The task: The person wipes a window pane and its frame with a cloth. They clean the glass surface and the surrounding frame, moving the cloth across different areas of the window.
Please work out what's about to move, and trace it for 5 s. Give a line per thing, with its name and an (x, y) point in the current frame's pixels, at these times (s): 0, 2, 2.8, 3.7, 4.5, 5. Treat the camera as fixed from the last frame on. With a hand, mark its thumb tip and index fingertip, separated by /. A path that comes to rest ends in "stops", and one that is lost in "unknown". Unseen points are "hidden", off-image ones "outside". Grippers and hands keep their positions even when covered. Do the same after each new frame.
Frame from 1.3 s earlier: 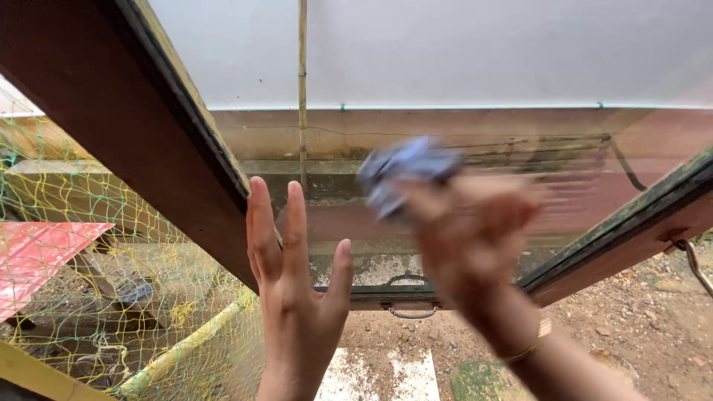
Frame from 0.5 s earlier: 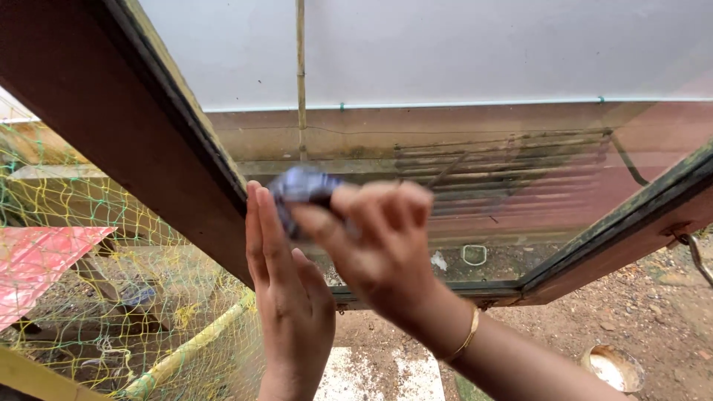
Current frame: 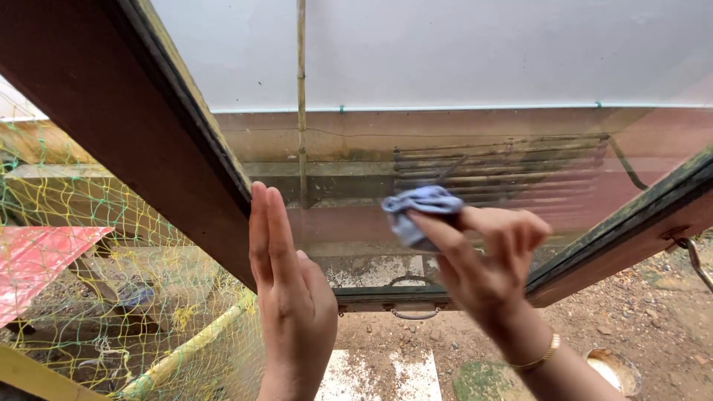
blue-grey cloth: (420, 214) hidden hidden (561, 102) (444, 144) (457, 115)
left hand: (300, 261)/(274, 197) (363, 178)/(304, 121) (360, 184)/(316, 128) (356, 186)/(320, 130) (358, 187)/(321, 128) (355, 192)/(318, 134)

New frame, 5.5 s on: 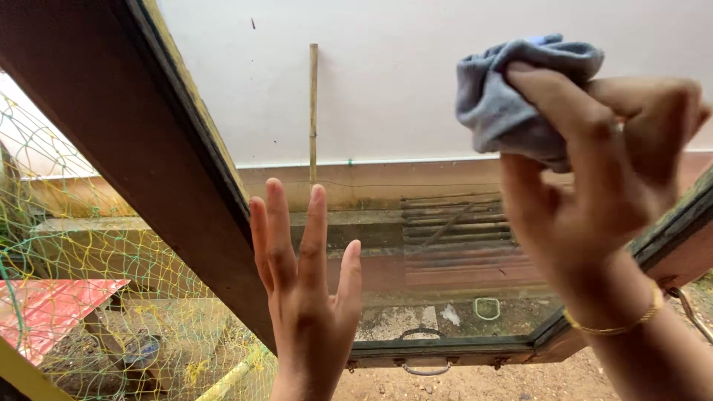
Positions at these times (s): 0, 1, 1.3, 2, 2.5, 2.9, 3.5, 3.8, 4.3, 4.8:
blue-grey cloth: (524, 98) (294, 195) (270, 148) (463, 58) (623, 81) (658, 117) outside (625, 147) outside outside
left hand: (352, 245)/(319, 197) (273, 244)/(208, 205) (268, 250)/(201, 210) (275, 219)/(245, 173) (336, 205)/(317, 149) (341, 204)/(324, 150) (341, 208)/(324, 152) stops
right hand: (507, 117)/(533, 99) (301, 181)/(275, 174) (282, 146)/(257, 134) (463, 70)/(472, 37) (613, 77)/(632, 54) (655, 111)/(674, 91) (706, 130)/(706, 116) (618, 139)/(646, 127) outside/(703, 121) outside

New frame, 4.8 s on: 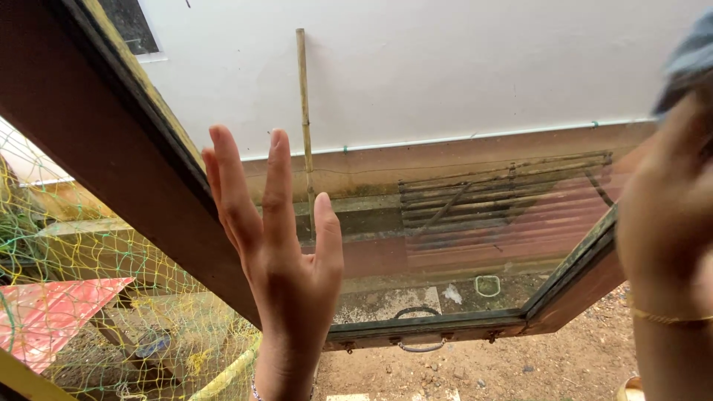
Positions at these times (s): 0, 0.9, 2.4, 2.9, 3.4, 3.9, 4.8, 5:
blue-grey cloth: (688, 65) (475, 74) (203, 80) (193, 10) outside outside (664, 92) outside
left hand: (317, 197)/(283, 139) (304, 196)/(270, 145) (266, 202)/(182, 137) (260, 192)/(160, 131) (288, 177)/(232, 110) (285, 180)/(234, 114) (279, 173)/(236, 104) (275, 174)/(231, 104)
right hand: (689, 98)/(685, 88) (478, 91)/(512, 39) (232, 87)/(170, 22) (223, 30)/outside outside outside (659, 101)/outside outside

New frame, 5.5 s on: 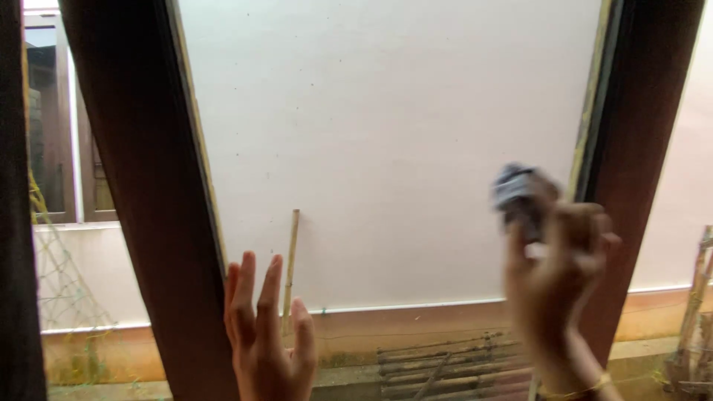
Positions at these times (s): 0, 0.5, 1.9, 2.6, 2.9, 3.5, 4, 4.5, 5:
blue-grey cloth: (524, 197) (456, 201) (279, 146) (442, 202) (482, 189) (538, 192) (481, 150) (370, 95) (294, 135)
left hand: (295, 308)/(280, 264) (292, 308)/(276, 263) (292, 306)/(265, 263) (304, 254)/(273, 206) (308, 251)/(276, 203) (308, 251)/(275, 204) (304, 247)/(274, 199) (303, 199)/(265, 149) (297, 197)/(242, 149)
right hand: (516, 209)/(531, 186) (448, 213)/(458, 186) (290, 165)/(265, 138) (435, 207)/(453, 185) (481, 191)/(496, 169) (537, 197)/(550, 180) (484, 153)/(493, 129) (367, 117)/(360, 84) (311, 128)/(296, 124)

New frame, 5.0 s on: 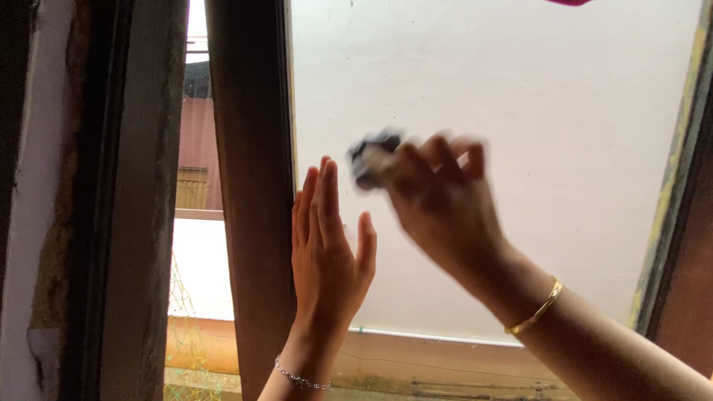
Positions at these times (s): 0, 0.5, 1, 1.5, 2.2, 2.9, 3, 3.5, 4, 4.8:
blue-grey cloth: (374, 159) (396, 130) (508, 74) (610, 147) (659, 54) (417, 65) (363, 79) outside (371, 63) (339, 205)
left hand: (364, 215)/(330, 167) (366, 215)/(335, 167) (364, 216)/(346, 171) (381, 210)/(366, 161) (476, 156)/(474, 97) (360, 133)/(343, 82) (347, 133)/(330, 83) (335, 145)/(321, 100) (331, 158)/(325, 112) (319, 260)/(305, 212)
right hand: (388, 155)/(379, 150) (415, 133)/(399, 125) (502, 92)/(499, 77) (611, 160)/(632, 125) (655, 81)/(682, 34) (423, 83)/(414, 48) (380, 87)/(371, 60) (339, 8)/outside (388, 83)/(379, 46) (351, 213)/(348, 184)

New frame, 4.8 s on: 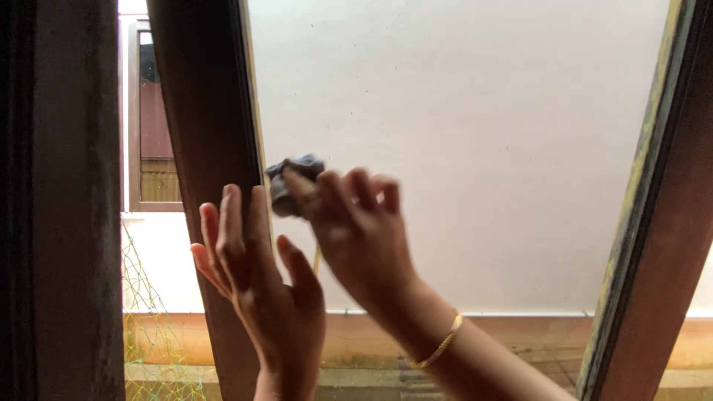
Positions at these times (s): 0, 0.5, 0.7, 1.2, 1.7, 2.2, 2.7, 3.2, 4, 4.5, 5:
blue-grey cloth: (294, 185) (595, 177) (455, 176) (526, 191) (360, 171) (532, 140) (341, 211) (479, 230) (542, 267) (558, 237) (526, 234)
left hand: (282, 242)/(257, 195) (310, 277)/(294, 230) (321, 288)/(284, 236) (314, 306)/(279, 259) (318, 313)/(281, 264) (298, 307)/(268, 266) (287, 305)/(264, 267) (357, 320)/(333, 271) (363, 313)/(336, 263) (361, 311)/(334, 265) (289, 329)/(266, 295)
right hand: (308, 192)/(299, 162) (587, 182)/(593, 165) (448, 190)/(467, 161) (512, 190)/(532, 169) (361, 195)/(380, 165) (519, 144)/(520, 133) (350, 220)/(351, 209) (476, 238)/(495, 224) (542, 270)/(556, 262) (542, 244)/(544, 229) (510, 244)/(518, 223)

